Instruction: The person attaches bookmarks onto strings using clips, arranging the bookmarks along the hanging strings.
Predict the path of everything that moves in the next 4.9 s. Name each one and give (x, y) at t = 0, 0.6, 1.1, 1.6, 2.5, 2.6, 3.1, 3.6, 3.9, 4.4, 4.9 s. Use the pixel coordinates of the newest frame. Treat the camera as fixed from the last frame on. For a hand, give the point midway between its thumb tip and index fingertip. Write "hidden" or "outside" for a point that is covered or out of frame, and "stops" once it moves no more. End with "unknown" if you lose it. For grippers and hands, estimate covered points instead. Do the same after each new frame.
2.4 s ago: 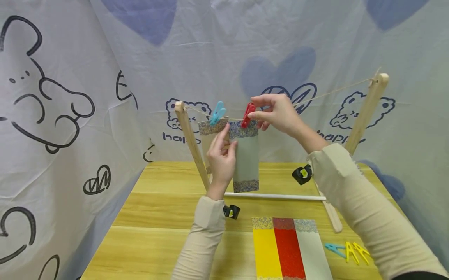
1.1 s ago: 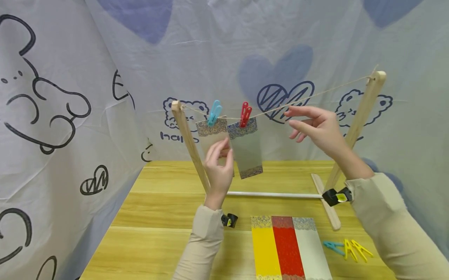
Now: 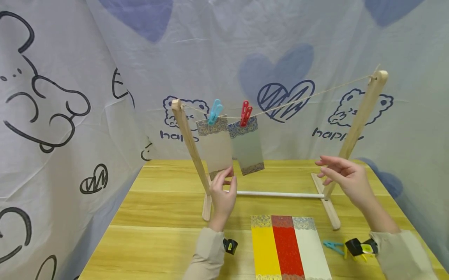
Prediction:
light blue clip: (334, 247) (334, 247) (334, 247) (334, 247) (334, 247) (334, 247) (333, 246) (333, 243) (335, 238) (337, 232) (341, 228)
left hand: (232, 171) (239, 186) (248, 199) (258, 212) (263, 228) (263, 228) (263, 229) (263, 227) (263, 223) (255, 213) (254, 211)
right hand: (314, 163) (322, 192) (325, 215) (330, 229) (330, 234) (329, 234) (327, 236) (329, 234) (331, 229) (333, 225) (337, 218)

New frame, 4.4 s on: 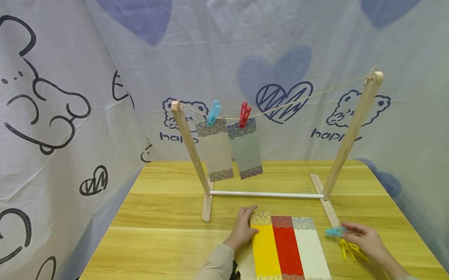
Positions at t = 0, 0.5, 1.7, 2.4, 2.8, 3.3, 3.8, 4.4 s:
yellow bookmark: (265, 247) (266, 245) (273, 228) (278, 210) (278, 194) (278, 181) (279, 172) (279, 165)
light blue clip: (336, 232) (339, 228) (332, 198) (326, 172) (322, 154) (309, 130) (299, 108) (289, 101)
left hand: (255, 213) (253, 212) (258, 194) (262, 178) (261, 165) (260, 152) (260, 144) (260, 138)
right hand: (332, 225) (336, 218) (334, 195) (329, 171) (321, 152) (311, 130) (304, 109) (293, 98)

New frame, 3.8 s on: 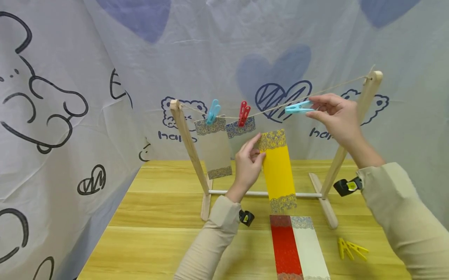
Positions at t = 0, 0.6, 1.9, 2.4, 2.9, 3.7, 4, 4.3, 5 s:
yellow bookmark: (278, 171) (278, 164) (271, 155) (269, 154) (270, 154) (270, 144) stops
light blue clip: (298, 107) (288, 100) (277, 111) (276, 113) (274, 112) stops
left hand: (260, 143) (259, 137) (256, 129) (256, 129) (256, 129) (251, 141) (253, 147) (256, 155) (261, 173)
right hand: (303, 108) (293, 97) (278, 107) (276, 109) (271, 107) (278, 110) (282, 111) (292, 119) (304, 146)

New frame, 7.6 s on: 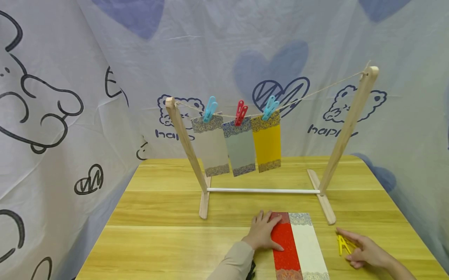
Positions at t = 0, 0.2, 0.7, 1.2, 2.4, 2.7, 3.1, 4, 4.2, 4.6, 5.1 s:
yellow clip: (342, 244) (342, 244) (341, 242) (338, 239) (336, 238) (335, 237) (335, 238) (335, 234) (334, 234) (335, 235) (335, 231)
left hand: (278, 227) (279, 227) (279, 227) (278, 225) (274, 224) (274, 224) (275, 223) (273, 216) (271, 214) (268, 209) (265, 204)
right hand: (334, 238) (334, 238) (334, 237) (333, 236) (331, 235) (329, 234) (328, 234) (326, 229) (328, 228) (325, 228) (329, 225)

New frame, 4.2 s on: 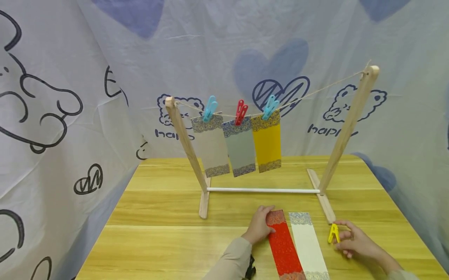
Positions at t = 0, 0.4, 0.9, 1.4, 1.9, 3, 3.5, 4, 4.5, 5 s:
red bookmark: (283, 246) (284, 244) (284, 242) (287, 239) (288, 236) (290, 219) (293, 207) (295, 196) (293, 181) (296, 167)
yellow clip: (334, 233) (334, 235) (334, 231) (337, 222) (338, 220) (338, 186) (336, 173) (333, 153) (332, 140) (328, 120)
left hand: (271, 214) (268, 209) (265, 204) (270, 200) (270, 197) (276, 178) (278, 167) (280, 157) (280, 146) (282, 135)
right hand: (327, 228) (325, 227) (329, 225) (332, 215) (335, 208) (335, 182) (333, 170) (330, 152) (329, 140) (328, 120)

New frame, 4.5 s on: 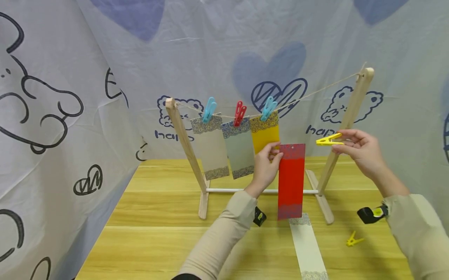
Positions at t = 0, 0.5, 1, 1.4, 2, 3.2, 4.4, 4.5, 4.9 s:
red bookmark: (291, 181) (294, 167) (297, 158) (298, 151) (294, 148) (294, 146) (290, 136) stops
yellow clip: (329, 141) (325, 121) (322, 102) (314, 94) (305, 99) (302, 107) (297, 102) stops
left hand: (278, 147) (280, 136) (281, 127) (281, 122) (280, 121) (279, 119) (272, 130) (271, 133) (272, 141)
right hand: (327, 141) (325, 121) (322, 102) (316, 94) (306, 97) (301, 103) (307, 105) (310, 107) (316, 123)

